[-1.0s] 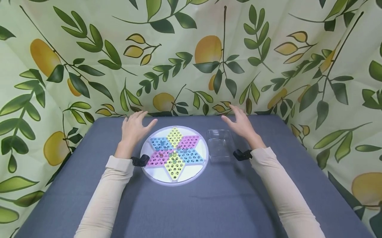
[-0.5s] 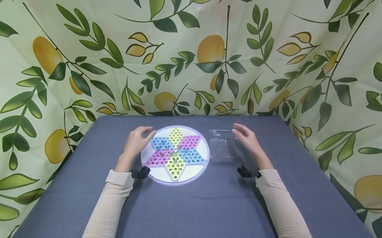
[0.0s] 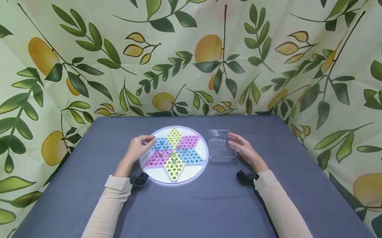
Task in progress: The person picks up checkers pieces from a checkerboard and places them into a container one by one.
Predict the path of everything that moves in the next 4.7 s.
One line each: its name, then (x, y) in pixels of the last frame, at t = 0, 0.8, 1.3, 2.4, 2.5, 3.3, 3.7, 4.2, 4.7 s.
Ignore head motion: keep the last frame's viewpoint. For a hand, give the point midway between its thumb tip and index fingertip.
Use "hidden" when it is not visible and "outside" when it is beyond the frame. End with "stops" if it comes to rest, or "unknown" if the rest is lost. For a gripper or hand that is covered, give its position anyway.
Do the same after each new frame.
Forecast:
blue glass marble: (156, 147) (156, 148) (159, 146) (198, 146) (200, 147) (208, 152) (210, 155) (220, 161) (220, 161)
left hand: (155, 140) (156, 150) (159, 147) (199, 147) (202, 148) (213, 150) (215, 152) (213, 151) (202, 145)

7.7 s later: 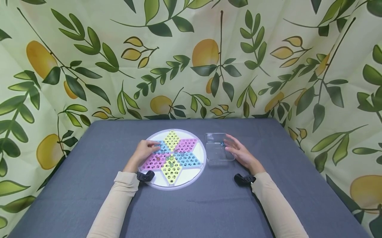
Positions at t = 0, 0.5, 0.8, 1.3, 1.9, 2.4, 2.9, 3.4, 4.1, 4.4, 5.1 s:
blue glass marble: (160, 147) (162, 144) (165, 143) (173, 143) (184, 144) (192, 145) (197, 148) (202, 151) (206, 154) (207, 155) (222, 150)
left hand: (160, 147) (164, 144) (166, 143) (174, 144) (187, 146) (194, 147) (201, 149) (207, 152) (211, 156) stops

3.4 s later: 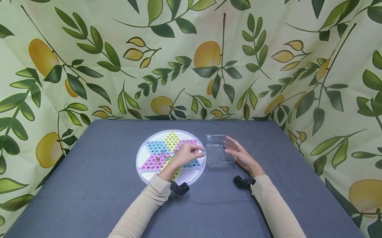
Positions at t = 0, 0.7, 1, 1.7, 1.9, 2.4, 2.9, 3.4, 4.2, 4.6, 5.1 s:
blue glass marble: (204, 151) (208, 155) (209, 156) (224, 150) stops
left hand: (207, 153) (211, 157) (212, 158) (210, 157) (206, 155) (195, 152) (184, 150) (173, 147) (165, 150) (164, 151) (164, 153)

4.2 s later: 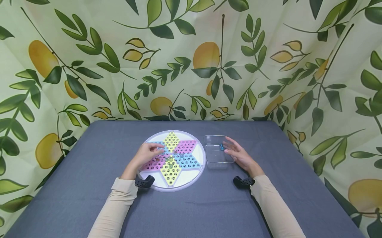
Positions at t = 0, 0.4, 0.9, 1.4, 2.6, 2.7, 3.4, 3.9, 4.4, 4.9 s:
clear glass marble: (164, 155) (164, 155) (164, 154) (163, 154) (177, 147) (178, 147) (188, 146) (194, 148) (201, 150) (204, 152)
left hand: (164, 150) (164, 152) (164, 154) (163, 154) (178, 149) (181, 149) (190, 149) (195, 150) (203, 152) (207, 154)

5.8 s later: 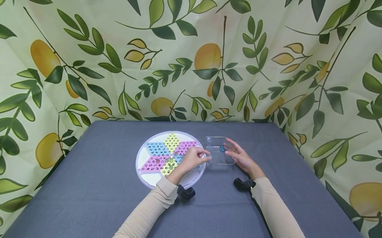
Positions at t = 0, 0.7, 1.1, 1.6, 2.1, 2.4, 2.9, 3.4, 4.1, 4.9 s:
clear glass marble: (211, 157) (223, 167) stops
left hand: (213, 157) (208, 156) (200, 155) (192, 152) (180, 152) (174, 151) (165, 153) (163, 159) (161, 162) (160, 162)

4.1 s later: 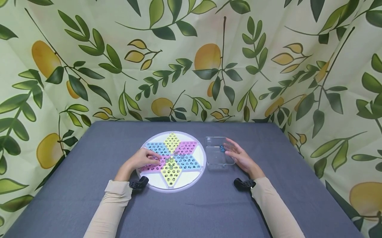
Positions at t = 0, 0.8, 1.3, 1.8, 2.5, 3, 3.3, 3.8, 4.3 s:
amber-tinted glass marble: (159, 161) (159, 161) (165, 153) (175, 150) (183, 148) (190, 149) (193, 148) (198, 148) (203, 150)
left hand: (161, 162) (160, 162) (166, 155) (176, 151) (185, 149) (191, 150) (195, 150) (200, 150) (206, 152)

